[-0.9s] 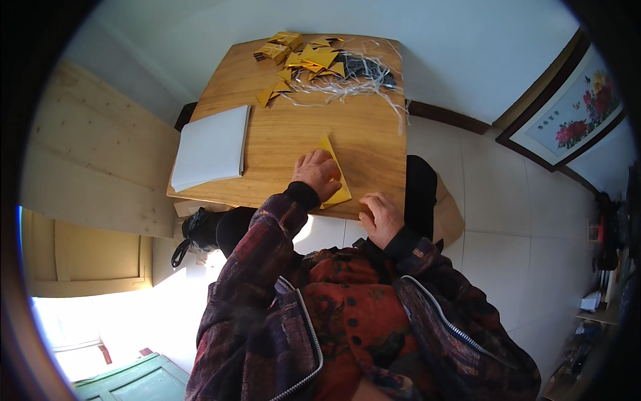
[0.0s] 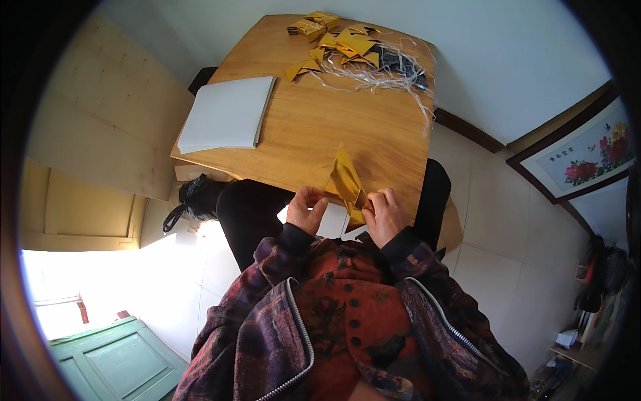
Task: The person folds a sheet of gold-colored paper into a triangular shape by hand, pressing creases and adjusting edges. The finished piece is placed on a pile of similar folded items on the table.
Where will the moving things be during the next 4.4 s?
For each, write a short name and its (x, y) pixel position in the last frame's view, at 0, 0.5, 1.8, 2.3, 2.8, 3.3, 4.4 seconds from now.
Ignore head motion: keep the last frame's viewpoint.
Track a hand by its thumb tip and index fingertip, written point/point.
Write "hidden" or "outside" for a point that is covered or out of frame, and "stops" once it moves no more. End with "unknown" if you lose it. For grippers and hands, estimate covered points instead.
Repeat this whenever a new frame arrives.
gold foil paper sheet: (348, 190) (345, 183) (358, 170) (363, 186) (366, 190) (362, 195) (356, 193)
left hand: (325, 200)/(319, 193) (332, 208)/(330, 185) (341, 205)/(346, 176) (343, 220)/(348, 212) (354, 215)/(352, 213) (320, 170)/(330, 160) (348, 193)/(354, 163)
right hand: (366, 210)/(371, 200) (363, 203)/(366, 198) (363, 199)/(359, 192) (363, 215)/(354, 198) (360, 206)/(359, 201) (365, 192)/(364, 181) (374, 216)/(362, 200)

